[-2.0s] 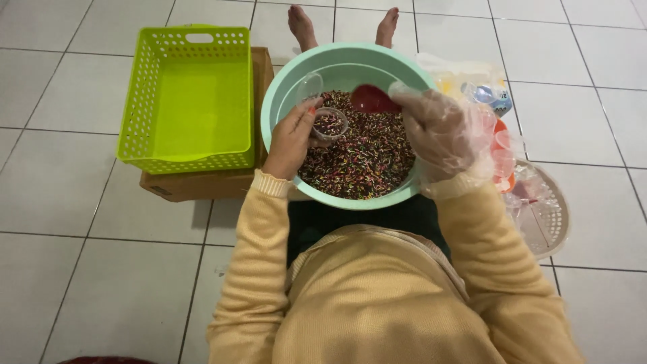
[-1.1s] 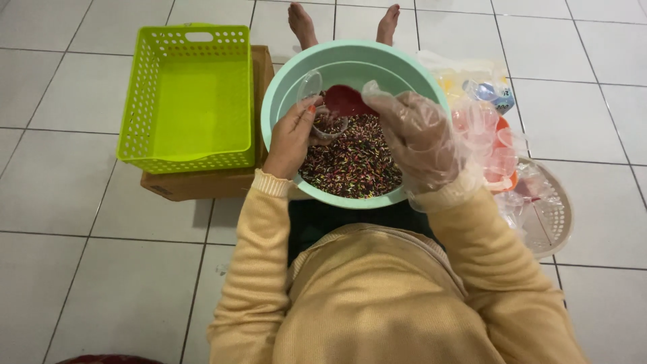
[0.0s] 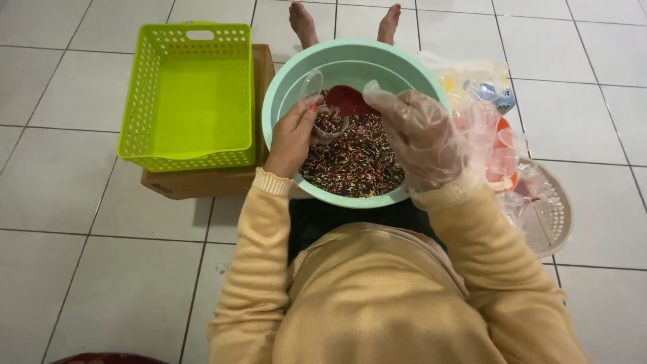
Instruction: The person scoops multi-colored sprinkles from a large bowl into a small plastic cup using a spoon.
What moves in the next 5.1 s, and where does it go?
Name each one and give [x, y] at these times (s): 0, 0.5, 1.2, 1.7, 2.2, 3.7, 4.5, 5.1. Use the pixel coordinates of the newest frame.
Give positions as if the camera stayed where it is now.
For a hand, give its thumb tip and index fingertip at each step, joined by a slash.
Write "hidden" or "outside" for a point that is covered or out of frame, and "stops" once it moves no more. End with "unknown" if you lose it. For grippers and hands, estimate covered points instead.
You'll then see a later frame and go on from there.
dark red plastic spoon: [348, 101] [362, 117] [352, 91] [366, 114] [370, 95] [374, 104] [366, 120] [344, 98]
right hand: [387, 102]/[364, 91] [384, 114]/[372, 110] [401, 98]/[385, 91] [400, 108]/[383, 99] [409, 97]/[387, 88] [409, 105]/[392, 98] [394, 116]/[382, 109] [395, 109]/[371, 92]

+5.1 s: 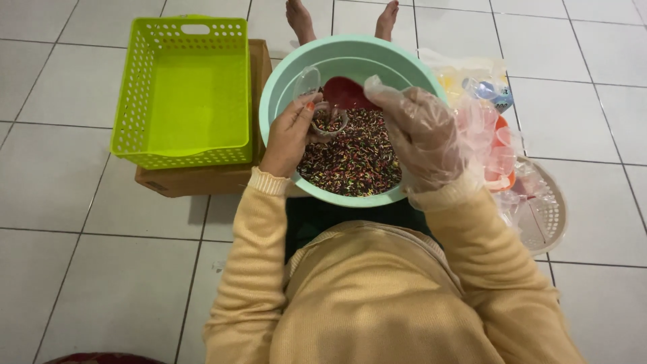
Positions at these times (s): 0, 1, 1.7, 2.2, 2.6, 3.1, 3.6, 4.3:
dark red plastic spoon: [346, 94] [357, 94] [368, 120] [354, 97] [343, 108] [366, 118] [366, 96] [364, 116]
right hand: [397, 106]/[374, 89] [409, 93]/[393, 82] [400, 112]/[382, 103] [401, 102]/[376, 90] [392, 116]/[372, 102] [399, 104]/[383, 98] [406, 101]/[386, 89] [395, 113]/[377, 107]

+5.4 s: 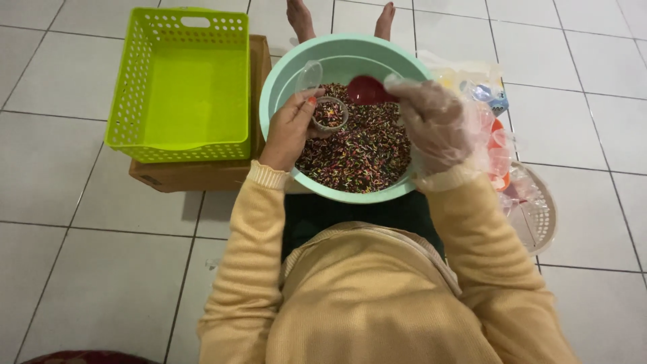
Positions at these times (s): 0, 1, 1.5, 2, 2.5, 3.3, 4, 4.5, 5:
dark red plastic spoon: [369, 91] [345, 94] [367, 99] [370, 112] [360, 88] [361, 95] [364, 93] [368, 116] [343, 97]
right hand: [406, 90]/[388, 86] [388, 99]/[368, 93] [403, 108]/[383, 105] [407, 113]/[387, 111] [407, 101]/[387, 88] [405, 102]/[384, 93] [405, 111]/[386, 104] [401, 112]/[383, 110] [391, 114]/[369, 106]

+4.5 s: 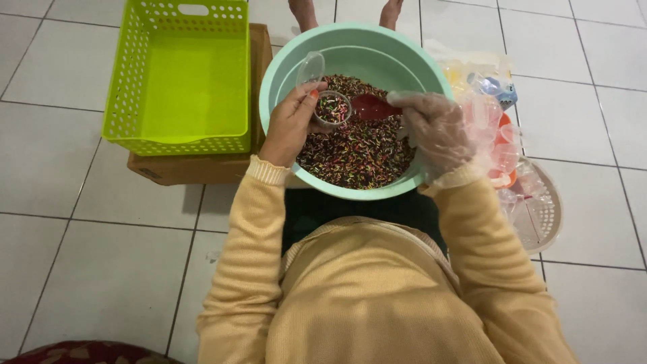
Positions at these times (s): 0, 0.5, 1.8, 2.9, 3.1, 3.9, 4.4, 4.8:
dark red plastic spoon: [373, 107] [347, 86] [379, 119] stops
small clear lidded plastic cup: [332, 108] [331, 111] [342, 115] [382, 164] [379, 164] [369, 149] [362, 154] [366, 158]
left hand: [310, 92]/[319, 82] [310, 91]/[321, 82] [326, 104]/[334, 81] [347, 142]/[375, 132] [365, 160]/[371, 126] [360, 139]/[362, 127] [360, 144]/[349, 134] [367, 147]/[351, 136]
right hand: [408, 103]/[389, 101] [398, 106]/[375, 96] [391, 130]/[382, 104] [393, 196]/[394, 155] [396, 190]/[394, 162] [382, 150]/[372, 130] [375, 128]/[359, 131] [358, 120]/[359, 129]

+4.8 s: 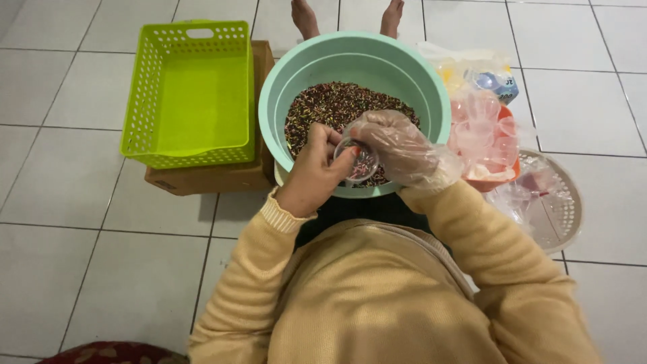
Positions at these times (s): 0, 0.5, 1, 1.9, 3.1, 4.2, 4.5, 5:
small clear lidded plastic cup: [356, 161] [290, 106] [164, 44] [189, 68] stops
left hand: [356, 151]/[342, 141] [277, 91]/[275, 96] [156, 39]/[152, 47] [192, 74]/[176, 82] [159, 64]/[140, 40] [314, 89]/[310, 59] [350, 126]/[349, 104] [354, 127]/[354, 108]
right hand: [347, 125]/[349, 134] [375, 141]/[349, 121] [372, 159]/[352, 130] [375, 152]/[359, 153] [370, 156]/[353, 153] [390, 151]/[373, 120] [492, 161]/[486, 134] [497, 127]/[503, 117]

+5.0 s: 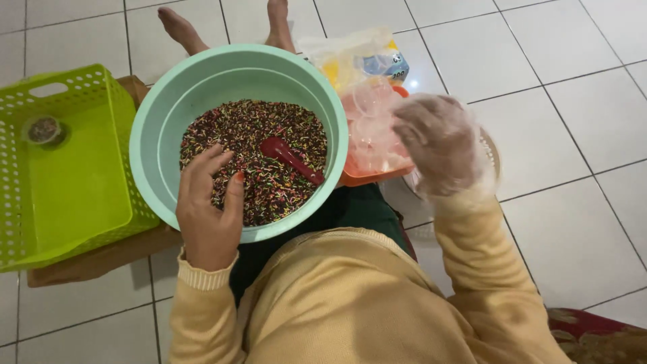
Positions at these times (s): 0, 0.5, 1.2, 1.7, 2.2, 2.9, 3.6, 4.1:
small clear lidded plastic cup: hidden hidden [264, 164] [243, 212] [252, 201] [247, 196] stops
left hand: [237, 174]/[230, 154] [238, 179]/[231, 159] [258, 162]/[243, 119] [228, 185]/[254, 181] [228, 174]/[245, 172] [223, 173]/[241, 168] [227, 170]/[245, 166] [222, 168]/[238, 164]
right hand: [389, 124]/[391, 113] [379, 108]/[385, 107] [277, 144]/[278, 143] [408, 101]/[409, 92] [457, 133]/[461, 137] [467, 99]/[463, 102] [399, 213]/[395, 213] [394, 167]/[400, 149]

